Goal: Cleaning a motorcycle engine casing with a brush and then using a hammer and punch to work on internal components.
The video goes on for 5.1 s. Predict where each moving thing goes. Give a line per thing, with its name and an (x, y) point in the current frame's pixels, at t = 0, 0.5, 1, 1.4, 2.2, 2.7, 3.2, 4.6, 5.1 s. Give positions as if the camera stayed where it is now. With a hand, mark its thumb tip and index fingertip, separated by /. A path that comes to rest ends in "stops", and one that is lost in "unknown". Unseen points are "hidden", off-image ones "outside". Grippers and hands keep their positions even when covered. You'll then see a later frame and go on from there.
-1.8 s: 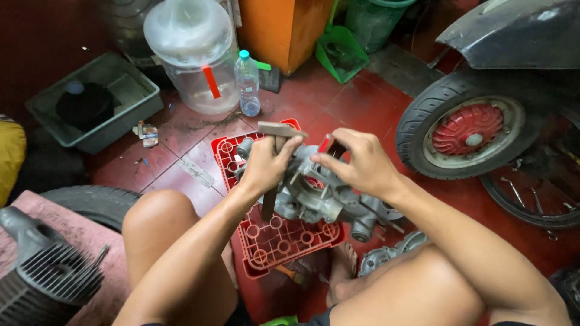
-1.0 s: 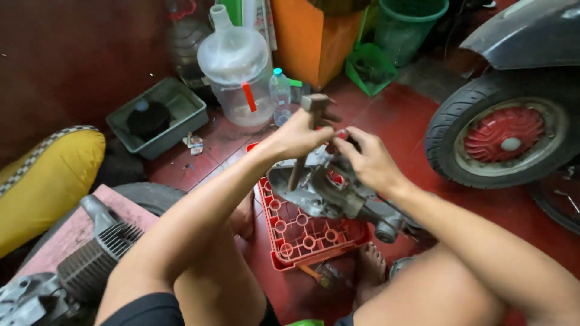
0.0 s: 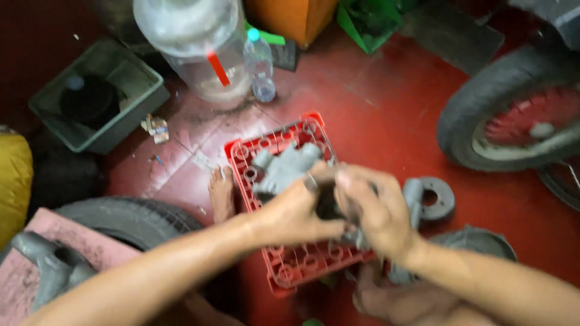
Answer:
wooden-handled hammer: (322, 195) (305, 202) (304, 194) (303, 194) (308, 204) (309, 199) (308, 204) (312, 194) (310, 197)
red-handled screwdriver: hidden hidden (353, 200) (357, 199) (366, 197) (379, 186) (376, 197) hidden hidden
grey engine casing with long arm and studs: (313, 195) (338, 240) (337, 225) (333, 231) (341, 238) (342, 234) (339, 242) (341, 234) (342, 237)
left hand: (347, 231)/(347, 185) (353, 231)/(327, 208) (349, 225)/(326, 193) (351, 222)/(331, 194) (359, 229)/(337, 203) (358, 222)/(335, 197) (358, 227)/(332, 211) (363, 218)/(340, 197) (360, 218)/(337, 198)
right hand: (340, 167)/(349, 206) (338, 175)/(364, 209) (344, 181)/(345, 171) (344, 149)/(361, 196) (356, 207)/(368, 198) (357, 196)/(393, 193) (358, 206)/(381, 196) (354, 160)/(372, 217) (354, 172)/(387, 213)

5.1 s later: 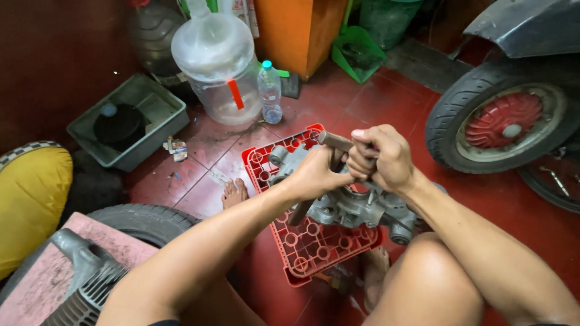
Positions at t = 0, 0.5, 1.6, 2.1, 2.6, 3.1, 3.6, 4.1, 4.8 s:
wooden-handled hammer: (322, 168) (323, 167) (313, 168) (313, 162) (323, 169) (338, 173) (340, 175) (343, 176) (318, 162)
red-handled screwdriver: hidden hidden (422, 134) (391, 150) (397, 191) (419, 230) (408, 230) (380, 235) (372, 185)
grey engine casing with long arm and studs: (349, 199) (348, 194) (345, 194) (345, 185) (351, 180) (361, 184) (359, 188) (356, 191) (342, 194)
left hand: (362, 180)/(343, 170) (356, 176)/(341, 165) (344, 165)/(331, 165) (343, 169)/(334, 157) (344, 190)/(328, 174) (354, 210)/(361, 183) (355, 214)/(338, 188) (356, 215)/(344, 190) (344, 188)/(339, 166)
right hand: (357, 126)/(382, 157) (355, 120)/(375, 151) (448, 94)/(425, 106) (379, 157)/(378, 144) (396, 206)/(392, 186) (410, 246)/(408, 218) (410, 247)/(403, 224) (394, 252)/(384, 238) (362, 198)/(362, 177)

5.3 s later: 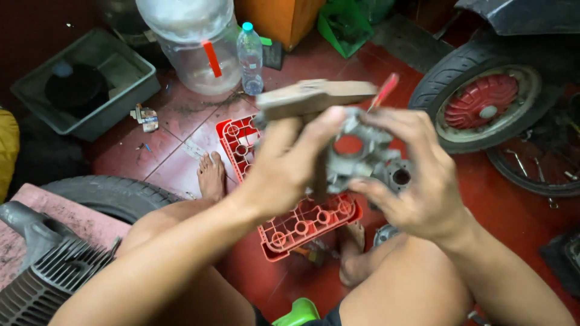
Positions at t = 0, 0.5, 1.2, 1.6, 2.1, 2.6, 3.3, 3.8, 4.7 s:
wooden-handled hammer: (304, 118) (300, 93) (287, 135) (273, 125) (251, 115) (230, 126) (239, 154) (219, 143) (337, 142)
red-handled screwdriver: (381, 97) (420, 63) (389, 119) (389, 119) (389, 119) (389, 119) (389, 119) (389, 119) hidden
grey engine casing with long arm and studs: (353, 158) (337, 135) (337, 157) (329, 158) (335, 179) (306, 183) (304, 162) (326, 185) (298, 181)
left hand: (333, 119)/(349, 108) (316, 122)/(323, 125) (294, 136)/(287, 130) (281, 129)/(275, 124) (256, 110)/(255, 117) (235, 124)/(234, 123) (252, 161)/(247, 164) (198, 81)/(224, 90) (302, 151)/(302, 138)
right hand: (348, 186)/(373, 118) (399, 100)/(391, 112) (436, 103)/(443, 80) (380, 134)/(369, 140) (392, 177)/(380, 185) (348, 196)/(342, 190) (322, 188)/(326, 177) (357, 189)/(369, 160) (367, 180)/(369, 149)

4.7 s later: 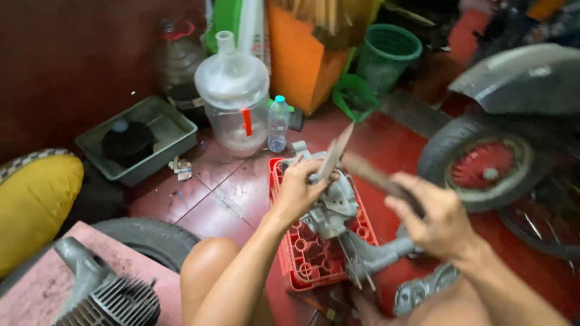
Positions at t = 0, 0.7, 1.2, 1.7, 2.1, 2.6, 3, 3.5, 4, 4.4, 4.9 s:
wooden-handled hammer: (367, 172) (414, 133) (367, 170) (379, 169) (416, 149) (363, 171) (359, 178) (354, 182) (352, 184) stops
grey engine casing with long arm and studs: (333, 206) (336, 198) (340, 198) (338, 198) (340, 197) (344, 198) (345, 198) stops
left hand: (336, 181)/(335, 171) (334, 178)/(333, 168) (336, 180)/(338, 170) (330, 181)/(331, 168) (332, 176)/(332, 166) (350, 174)/(339, 156) (348, 173)/(324, 164) (346, 171)/(330, 149) (345, 164)/(327, 164) (345, 174)/(328, 164) (345, 172)/(336, 164)
right hand: (393, 201)/(393, 177) (432, 175)/(438, 144) (399, 199)/(390, 167) (409, 197)/(405, 168) (408, 192)/(426, 163) (375, 198)/(372, 180) (371, 198)/(367, 182) (365, 204)/(360, 189) (361, 208)/(358, 189) stops

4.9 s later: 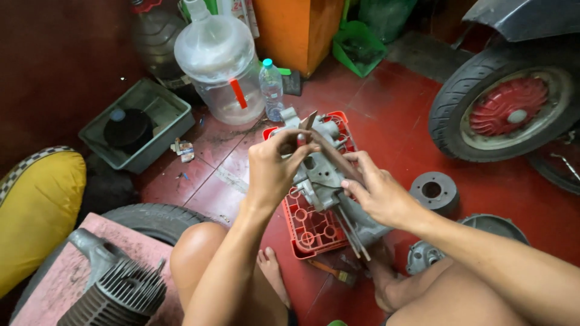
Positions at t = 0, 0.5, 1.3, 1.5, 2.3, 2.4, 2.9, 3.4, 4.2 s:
wooden-handled hammer: (333, 157) (335, 155) (337, 154) (336, 154) (335, 155) (336, 154) (380, 139) (376, 138) (348, 159)
left hand: (321, 145)/(310, 136) (313, 148)/(313, 134) (326, 141)/(296, 140) (317, 144)/(312, 126) (316, 137)/(296, 138) (321, 133)/(295, 139) (307, 156)/(286, 111) (310, 156)/(300, 125) (262, 142)/(255, 105)
right hand: (345, 186)/(342, 161) (347, 185)/(344, 161) (345, 184)/(343, 157) (345, 182)/(342, 158) (345, 182)/(342, 156) (346, 182)/(342, 157) (392, 169)/(382, 156) (397, 181)/(399, 140) (373, 189)/(367, 161)

